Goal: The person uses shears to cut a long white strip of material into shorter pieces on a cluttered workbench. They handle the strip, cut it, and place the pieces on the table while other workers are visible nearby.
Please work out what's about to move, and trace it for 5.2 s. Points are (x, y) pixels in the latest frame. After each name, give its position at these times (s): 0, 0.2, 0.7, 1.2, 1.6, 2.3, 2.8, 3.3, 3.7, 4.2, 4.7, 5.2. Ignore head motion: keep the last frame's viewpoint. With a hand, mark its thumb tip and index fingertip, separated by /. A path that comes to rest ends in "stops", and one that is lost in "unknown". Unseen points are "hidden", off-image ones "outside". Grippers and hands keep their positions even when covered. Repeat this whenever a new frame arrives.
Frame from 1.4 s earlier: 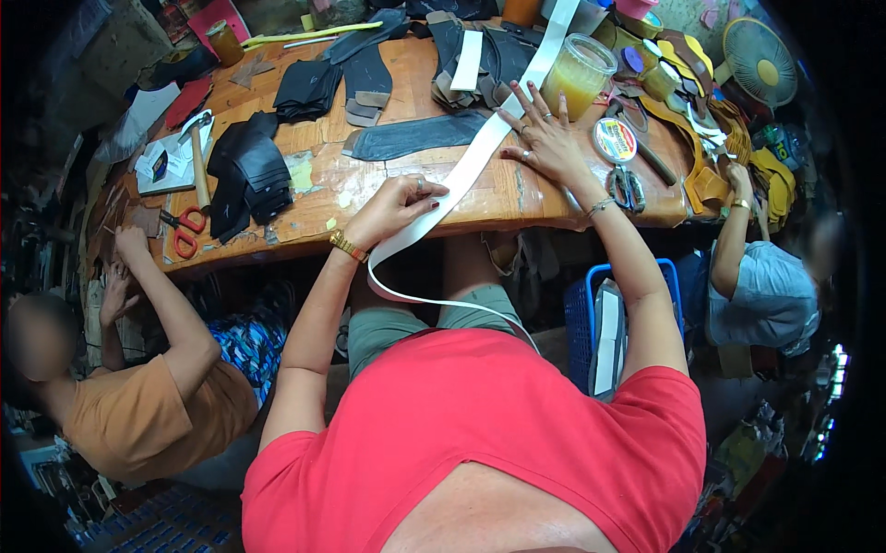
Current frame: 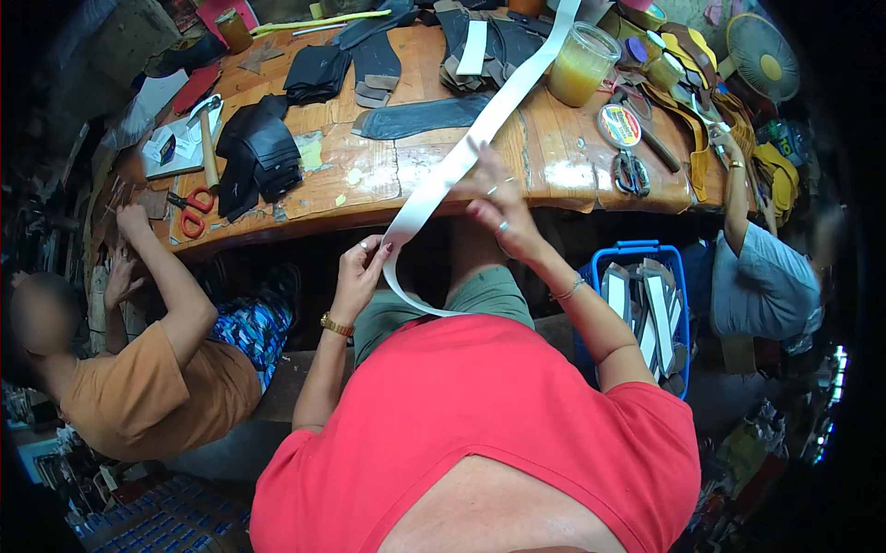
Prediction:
long white strip: (440, 180) (449, 164) (461, 87) (462, 135) (465, 154) (471, 154) (473, 153) (474, 152) (468, 150) (492, 131) (502, 123) (505, 128)
left hand: (389, 246)/(394, 245) (385, 221)/(387, 218) (433, 112)/(436, 120) (397, 175)/(408, 162) (394, 184)/(401, 174) (399, 186)/(404, 174) (379, 197)/(382, 187) (370, 201)/(373, 196) (387, 184)/(390, 179) (440, 154)/(440, 151) (451, 145)/(450, 141) (460, 147)/(463, 135)
right hand: (466, 210)/(452, 184) (505, 149)/(515, 116) (534, 50)/(598, 29) (580, 75)/(636, 51) (566, 128)/(598, 90) (491, 157)/(531, 121) (513, 161)/(520, 120) (415, 235)/(426, 169) (519, 75)/(524, 61) (573, 29)/(576, 28) (590, 53)/(576, 35) (501, 150)/(521, 122)

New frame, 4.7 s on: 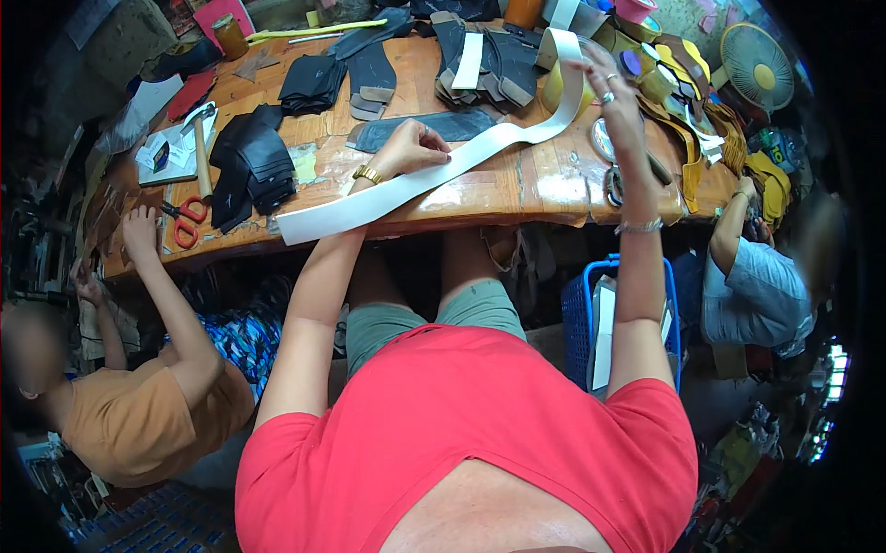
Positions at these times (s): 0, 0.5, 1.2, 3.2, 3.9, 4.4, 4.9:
long white strip: (498, 137) (501, 143) (488, 147) (468, 155) stops
left hand: (447, 159)/(446, 155) (456, 161)/(459, 149) (345, 204)/(350, 188) (283, 210)/(287, 206) (301, 221)/(298, 209) stops
right hand: (589, 69)/(575, 51) (497, 164)/(518, 137) (480, 170)/(503, 131) (312, 270)/(306, 205) (330, 264)/(340, 241) (344, 264)/(350, 192) (401, 236)/(405, 182)

